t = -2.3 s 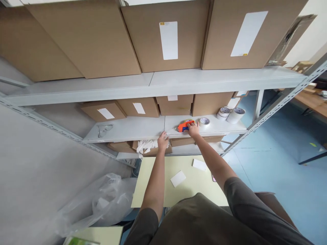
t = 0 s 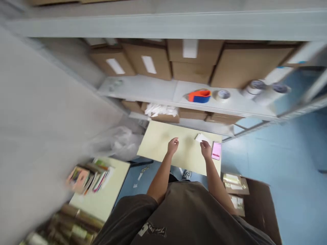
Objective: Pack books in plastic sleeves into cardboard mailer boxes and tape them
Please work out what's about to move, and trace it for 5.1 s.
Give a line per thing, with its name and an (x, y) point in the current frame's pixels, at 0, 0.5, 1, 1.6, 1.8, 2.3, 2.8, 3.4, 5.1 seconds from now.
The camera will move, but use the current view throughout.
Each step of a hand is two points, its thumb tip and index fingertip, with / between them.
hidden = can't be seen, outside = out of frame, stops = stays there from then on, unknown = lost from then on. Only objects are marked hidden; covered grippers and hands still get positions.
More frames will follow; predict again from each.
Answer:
small orange book: (78, 178) (78, 178) (78, 178) (75, 189) (71, 186) (111, 154) (166, 141) (160, 134) (167, 139)
left hand: (177, 142)/(178, 139) (126, 168)/(122, 163) (79, 197)/(75, 194) (74, 200)/(74, 199) (64, 199)/(66, 198) (103, 164)/(105, 156) (159, 144)/(159, 138) (151, 138)/(155, 129) (156, 140)/(156, 137)
right hand: (200, 143)/(200, 141) (145, 157)/(143, 149) (96, 181)/(91, 176) (84, 192)/(79, 187) (76, 186)/(78, 178) (114, 161)/(117, 155) (166, 150)/(170, 144) (159, 143)/(163, 135) (166, 140)/(168, 138)

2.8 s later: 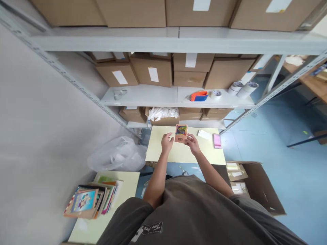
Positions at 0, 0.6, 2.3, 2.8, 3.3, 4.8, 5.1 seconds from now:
orange and blue tape dispenser: (199, 97) (199, 97) (199, 97) (199, 97) (199, 97) (205, 105) (205, 129)
small orange book: (181, 133) (175, 129) (173, 139) (157, 132) stops
left hand: (176, 137)/(174, 133) (170, 132)/(169, 126) (164, 140)/(163, 139) unknown
right hand: (185, 139)/(186, 135) (179, 134)/(179, 128) (173, 139)/(175, 137) (158, 134)/(160, 132) (173, 130)/(174, 128) (208, 109)/(206, 108) (207, 134)/(206, 134)

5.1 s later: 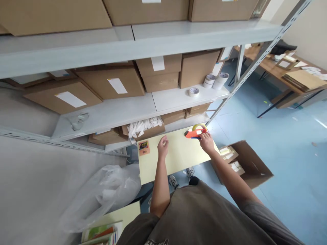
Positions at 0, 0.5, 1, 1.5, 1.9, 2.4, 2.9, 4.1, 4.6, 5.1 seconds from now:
orange and blue tape dispenser: (196, 133) (196, 147) (199, 146) (202, 147) stops
cardboard mailer box with white label: hidden hidden hidden hidden outside outside outside outside (153, 209) (161, 161)
left hand: (168, 140)/(167, 136) (169, 152)/(168, 148) (178, 156)/(176, 152) (166, 166)/(161, 161) (148, 232)/(139, 230) outside outside outside (143, 239)/(136, 231) (151, 177)/(146, 171)
right hand: (199, 138)/(197, 137) (199, 152)/(198, 151) (202, 151)/(200, 147) (188, 155)/(186, 146) (166, 191)/(159, 180) outside outside outside (172, 194)/(166, 184) (179, 160)/(178, 154)

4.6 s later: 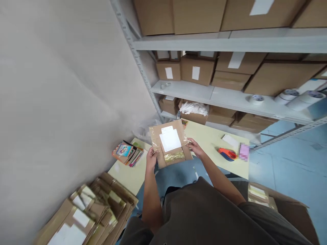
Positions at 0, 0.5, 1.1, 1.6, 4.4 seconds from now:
cardboard mailer box with white label: (171, 143) (191, 127) (192, 128) (191, 137) (196, 136)
left hand: (158, 150)/(156, 146) (178, 132)/(177, 128) (182, 129)/(183, 126) unknown
right hand: (186, 145)/(185, 139) (203, 135)/(204, 132) (201, 136)/(203, 135) (192, 150)/(195, 145) (198, 138)/(202, 138)

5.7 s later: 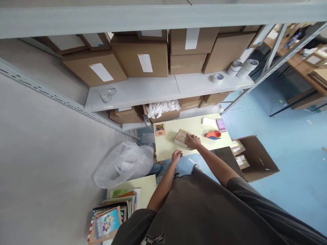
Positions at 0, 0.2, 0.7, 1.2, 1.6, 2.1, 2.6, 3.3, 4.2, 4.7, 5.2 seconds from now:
orange and blue tape dispenser: (213, 135) (213, 135) (213, 135) (209, 134) (209, 133) (200, 130) (195, 135) (201, 132) (208, 131) stops
cardboard mailer box with white label: (183, 139) (185, 136) (190, 133) (189, 132) (189, 133) (188, 134) (186, 134) (191, 133) (191, 133) (191, 132) (196, 132)
left hand: (183, 152)/(183, 151) (185, 148)/(186, 145) (191, 142)/(190, 135) (190, 139)/(188, 134) (189, 139)/(188, 135) (190, 142)/(190, 134) (187, 131)/(184, 126) (183, 131)/(180, 130) (178, 132)/(176, 135) (181, 133)/(181, 134) (190, 140)/(189, 129)
right hand: (188, 147)/(187, 133) (191, 144)/(188, 131) (205, 136)/(202, 128) (215, 139)/(212, 135) (214, 135)/(212, 133) (204, 134)/(203, 128) (200, 141)/(196, 134) (205, 137)/(206, 134) (208, 133)/(212, 132) stops

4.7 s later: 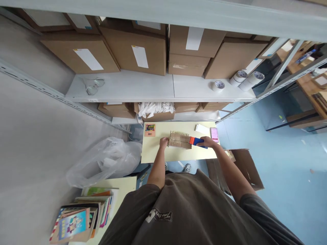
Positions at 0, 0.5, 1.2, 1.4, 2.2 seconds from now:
orange and blue tape dispenser: (198, 142) (200, 142) (201, 143) (201, 143) (210, 145)
left hand: (170, 139)/(170, 140) (178, 149)/(179, 136) (180, 143)/(175, 133) (176, 137)/(172, 133) (177, 137)/(174, 135)
right hand: (196, 146)/(201, 144) (197, 145)/(202, 143) (198, 144)/(201, 144) (197, 145)/(201, 145) (207, 147)/(211, 146)

